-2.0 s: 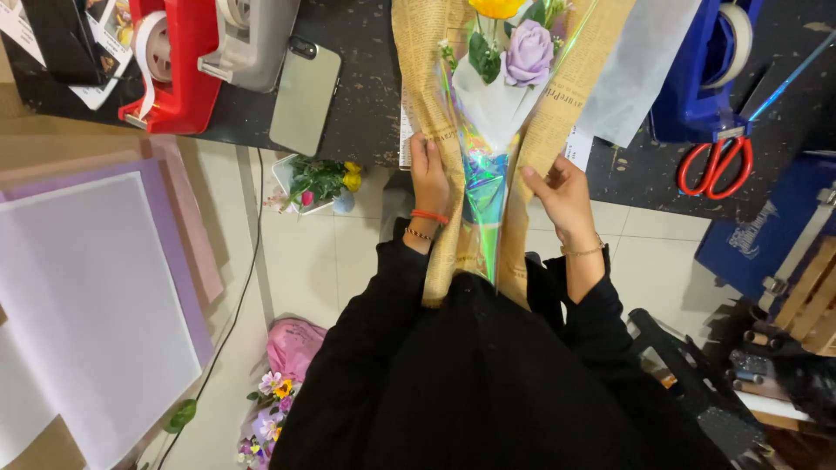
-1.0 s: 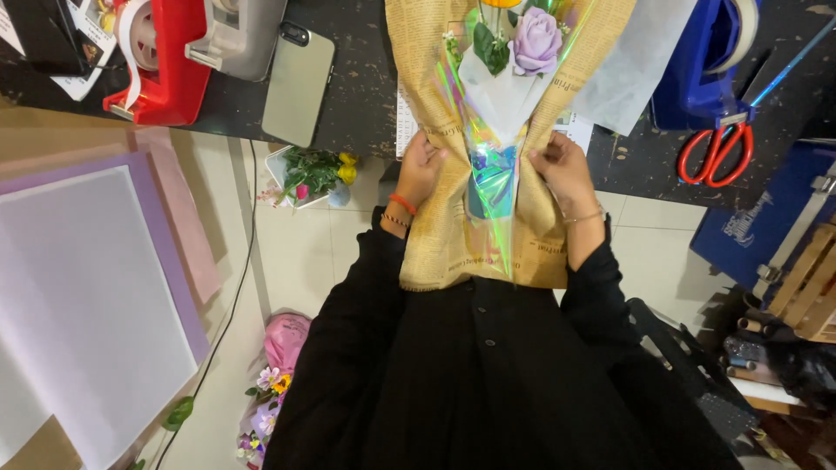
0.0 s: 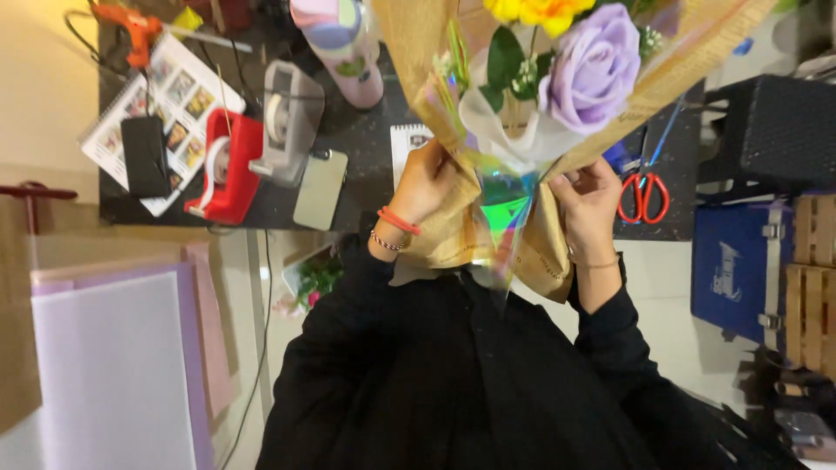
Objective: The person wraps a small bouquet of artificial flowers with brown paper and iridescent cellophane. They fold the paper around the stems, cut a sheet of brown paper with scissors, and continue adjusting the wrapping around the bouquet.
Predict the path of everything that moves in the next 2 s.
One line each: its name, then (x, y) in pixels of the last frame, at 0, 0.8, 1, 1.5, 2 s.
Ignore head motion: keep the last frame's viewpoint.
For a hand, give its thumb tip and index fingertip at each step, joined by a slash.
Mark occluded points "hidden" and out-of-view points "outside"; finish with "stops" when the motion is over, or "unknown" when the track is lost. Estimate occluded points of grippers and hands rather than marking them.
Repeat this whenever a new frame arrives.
artificial flower bouquet in iridescent cellophane: (525, 117) (529, 26) (546, 3) outside outside
brown newsprint wrapping paper: (451, 131) (597, 61) (616, 47) (530, 37) (533, 70)
left hand: (447, 164)/(457, 153) (545, 105)/(480, 32) (561, 83)/outside (539, 85)/(512, 24) (443, 176)/(484, 129)
right hand: (554, 178)/(571, 163) (565, 96)/(583, 97) (572, 82)/(593, 86) (524, 105)/(556, 94) (468, 157)/(519, 60)

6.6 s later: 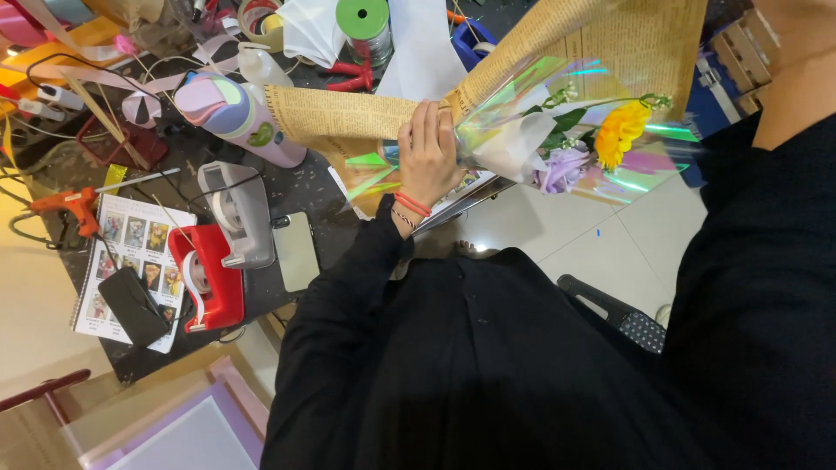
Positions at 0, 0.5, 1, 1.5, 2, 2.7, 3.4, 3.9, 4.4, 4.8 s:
artificial flower bouquet in iridescent cellophane: (516, 144) (526, 149) (468, 84) (446, 84) (411, 126) (416, 144) (479, 119) stops
brown newsprint wrapping paper: (490, 85) (496, 91) (406, 92) (485, 107) (457, 126) (381, 187) (392, 178) (403, 178) (409, 172) (395, 174)
left hand: (447, 140)/(446, 110) (458, 140)/(458, 112) (462, 139)/(407, 111) (473, 141)/(406, 130) (408, 177)/(376, 178) (360, 210)/(353, 213) (389, 239)/(360, 238) (396, 243)/(375, 220) (483, 315)/(470, 275) (424, 284)/(393, 288)

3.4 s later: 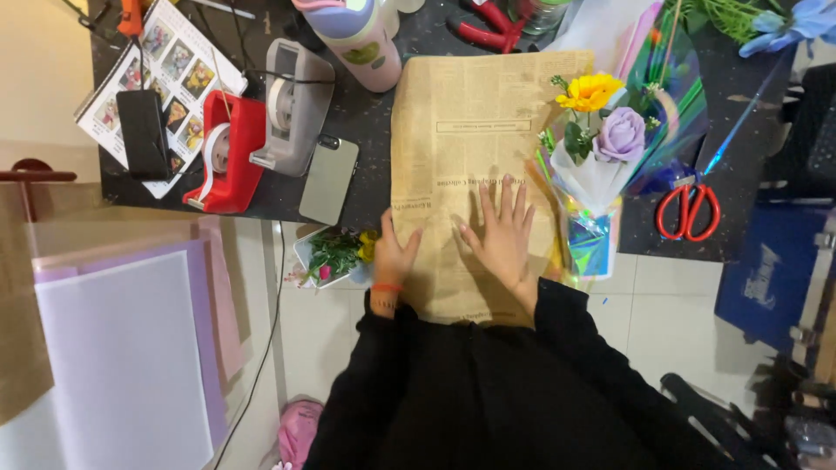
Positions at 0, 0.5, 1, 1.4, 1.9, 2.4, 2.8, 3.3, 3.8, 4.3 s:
artificial flower bouquet in iridescent cellophane: (594, 170) (594, 170) (594, 170) (594, 170) (594, 170) (594, 170) (594, 180) (510, 196) (488, 172) (501, 171)
brown newsprint wrapping paper: (464, 176) (475, 187) (483, 174) (470, 171) (467, 169) (466, 168) (478, 173) (439, 157) (526, 183) (534, 182)
left hand: (422, 231)/(395, 210) (427, 246)/(421, 212) (465, 366)/(477, 328) (428, 288)/(397, 272) (416, 319)/(424, 310) (438, 206)/(416, 202) (430, 214)/(430, 231) (438, 222)/(441, 239) (455, 236)/(454, 243) (462, 228)/(460, 246)
right hand: (462, 225)/(485, 186) (457, 223)/(466, 196) (482, 161)/(483, 156) (473, 150)/(471, 155) (479, 132)/(489, 151) (471, 149)/(482, 148) (552, 228)/(606, 217) (471, 276)/(532, 234) (458, 233)/(510, 205) (481, 225)/(523, 210)

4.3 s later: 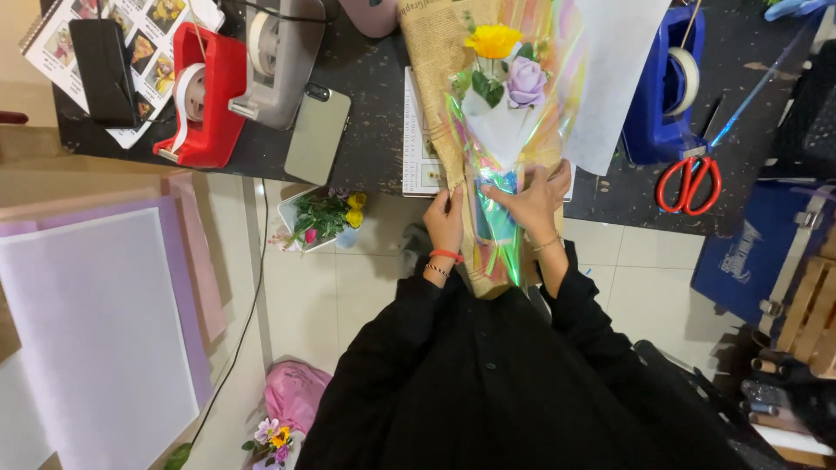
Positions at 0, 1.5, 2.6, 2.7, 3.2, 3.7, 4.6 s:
artificial flower bouquet in iridescent cellophane: (504, 131) (548, 151) (491, 235) (519, 291) (595, 332) (725, 189) (764, 221)
brown newsprint wrapping paper: (538, 144) (468, 95) (584, 314) (573, 397) (657, 314) (624, 227) (744, 252)
left hand: (459, 190)/(456, 209) (530, 236)/(492, 171) (472, 283)/(448, 217) (489, 352)/(434, 263) (489, 326)/(507, 285) (591, 188)/(635, 142) (668, 228)/(658, 230)
right hand: (481, 187)/(525, 173) (563, 219)/(574, 212) (482, 369)/(511, 371) (471, 377)/(517, 369) (601, 405)/(589, 351) (817, 283)/outside (670, 138)/(674, 150)

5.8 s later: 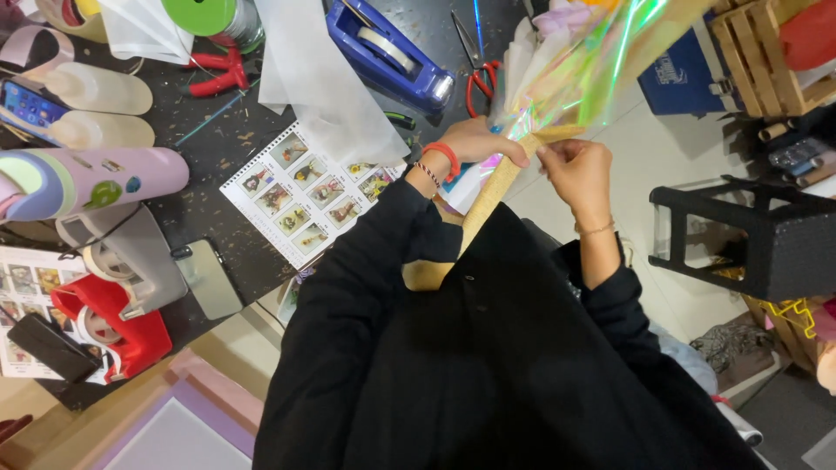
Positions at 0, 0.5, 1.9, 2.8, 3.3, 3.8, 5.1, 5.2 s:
artificial flower bouquet in iridescent cellophane: (549, 91) (674, 140) outside outside outside outside outside outside
brown newsprint wrapping paper: (549, 133) (635, 217) outside outside outside (835, 64) (579, 54) (565, 50)
strip of clear tape: hidden hidden hidden (804, 346) outside outside hidden hidden
left hand: (535, 170)/(496, 135) (632, 237)/(588, 189) (735, 312)/(768, 252) (754, 362)/(834, 277) (647, 190)/(654, 202) (722, 151)/(764, 75) (674, 37)/outside (666, 27)/outside
right hand: (544, 152)/(541, 160) (506, 104)/(505, 102) (782, 62)/(780, 69) (787, 358)/(807, 359) outside outside (699, 69)/(707, 72) (693, 58)/(704, 66)

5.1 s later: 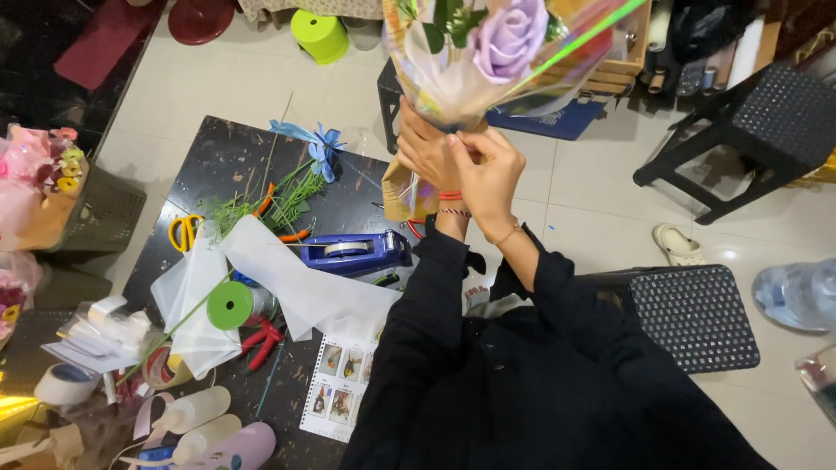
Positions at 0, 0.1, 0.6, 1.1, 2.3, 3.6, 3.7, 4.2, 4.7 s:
artificial flower bouquet in iridescent cellophane: (470, 72) (488, 68) (494, 84) (497, 81) (301, 341) (345, 469) (352, 461) (360, 462) (360, 462)
brown newsprint wrapping paper: (411, 176) (403, 181) (394, 179) (487, 198) (264, 357) (383, 414) (374, 405) (392, 462) (392, 462)
left hand: (449, 133)/(400, 101) (440, 133)/(403, 100) (428, 124)/(408, 95) (492, 150)/(436, 106) (381, 335)/(345, 345) (379, 387)/(398, 378) (384, 374)/(399, 371) (448, 421)/(447, 419) outside
right hand: (452, 139)/(455, 138) (447, 138)/(454, 136) (422, 159)/(427, 141) (481, 135)/(491, 120) (307, 214)/(296, 200) (449, 279)/(445, 270) (444, 262)/(441, 251) (364, 423)/(350, 424) outside

